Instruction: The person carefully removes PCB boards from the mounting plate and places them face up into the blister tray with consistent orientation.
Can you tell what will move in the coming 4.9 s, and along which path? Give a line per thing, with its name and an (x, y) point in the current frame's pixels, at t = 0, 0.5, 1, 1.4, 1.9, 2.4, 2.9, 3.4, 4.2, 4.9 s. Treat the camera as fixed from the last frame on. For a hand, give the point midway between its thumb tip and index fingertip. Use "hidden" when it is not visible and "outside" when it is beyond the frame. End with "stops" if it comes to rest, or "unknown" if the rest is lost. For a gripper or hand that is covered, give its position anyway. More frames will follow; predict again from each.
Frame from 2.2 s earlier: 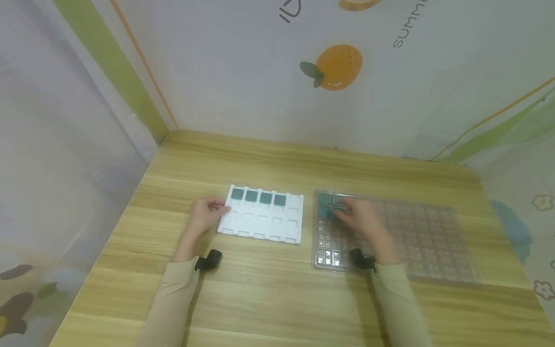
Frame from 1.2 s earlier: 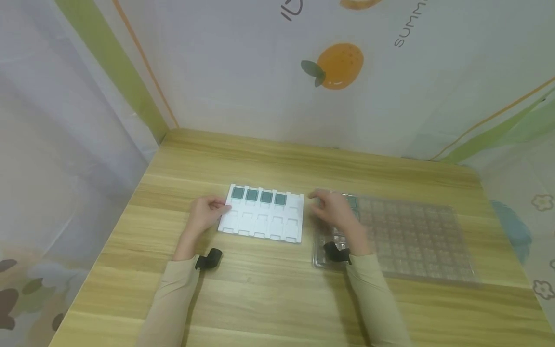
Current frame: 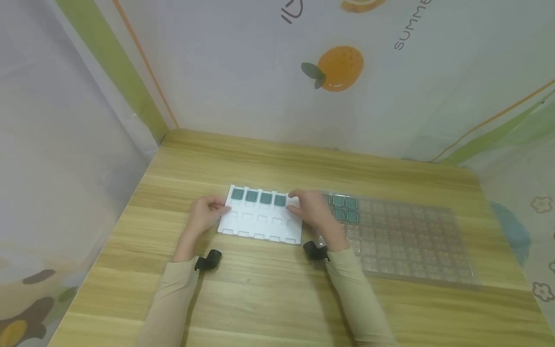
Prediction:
small green square PCB: (279, 200) (279, 200) (280, 200) (280, 200) (280, 200) (285, 201) (291, 203) (296, 204) (311, 208) (323, 217)
right hand: (284, 202) (279, 201) (278, 201) (278, 201) (279, 201) (283, 203) (288, 204) (294, 206) (307, 211) (318, 220)

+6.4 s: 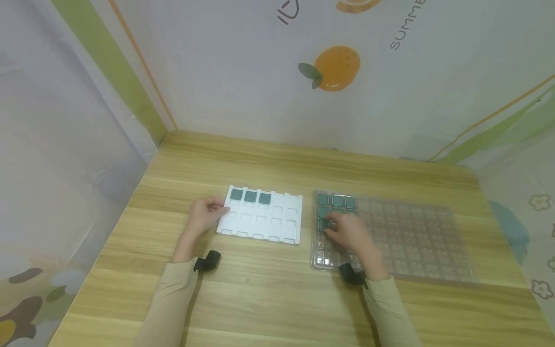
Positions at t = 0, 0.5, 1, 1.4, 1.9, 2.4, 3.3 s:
right hand: (322, 225) (318, 221) (310, 216) (302, 214) (291, 210) (281, 208) unknown

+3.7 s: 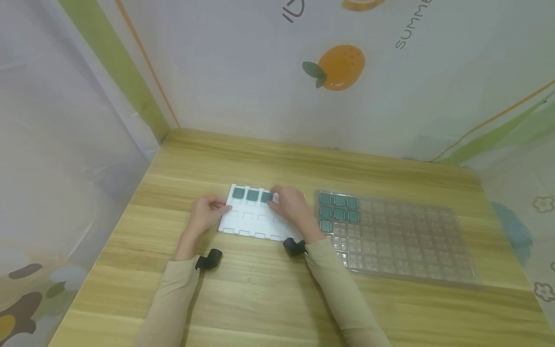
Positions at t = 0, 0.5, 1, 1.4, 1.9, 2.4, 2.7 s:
small green square PCB: (266, 197) (266, 196) (267, 197) (268, 197) (273, 198) (279, 200) hidden
right hand: (265, 198) (264, 198) (264, 198) (265, 198) (270, 199) (276, 201) unknown

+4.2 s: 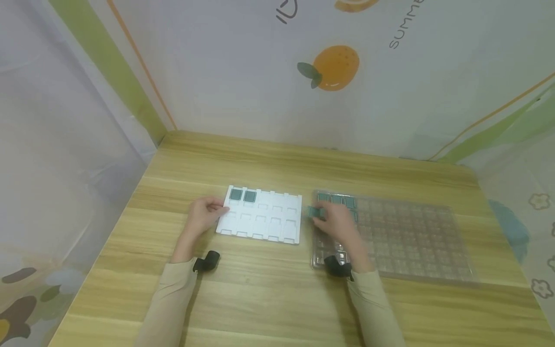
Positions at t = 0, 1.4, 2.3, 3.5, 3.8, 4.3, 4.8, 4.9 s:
small green square PCB: (314, 212) (336, 224) (338, 226) hidden hidden hidden (338, 228) (338, 228)
right hand: (310, 214) (335, 227) (336, 228) (313, 215) (306, 214) (294, 213) (282, 210) (280, 209)

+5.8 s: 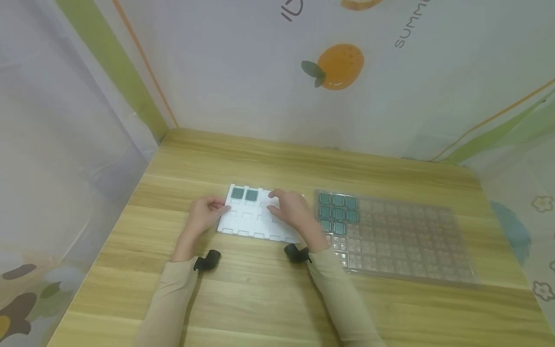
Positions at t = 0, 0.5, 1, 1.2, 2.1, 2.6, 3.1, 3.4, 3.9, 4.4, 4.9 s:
small green square PCB: (251, 195) (251, 195) (251, 195) (251, 195) (252, 194) (251, 194) (254, 195) (259, 196) (267, 199) (272, 200) (281, 206)
right hand: (264, 202) (255, 197) (250, 197) (249, 197) (249, 196) (249, 196) (252, 196) (256, 197) (264, 200) (270, 203) (279, 208)

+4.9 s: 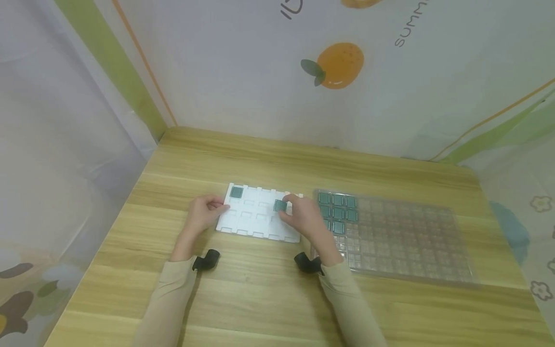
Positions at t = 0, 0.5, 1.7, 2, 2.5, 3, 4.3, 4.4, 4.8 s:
small green square PCB: (280, 205) (290, 208) (325, 218) (337, 222) (352, 227) stops
right hand: (278, 207) (287, 211) (322, 221) (334, 224) (351, 230) (353, 231) (351, 225) (349, 224) (342, 221)

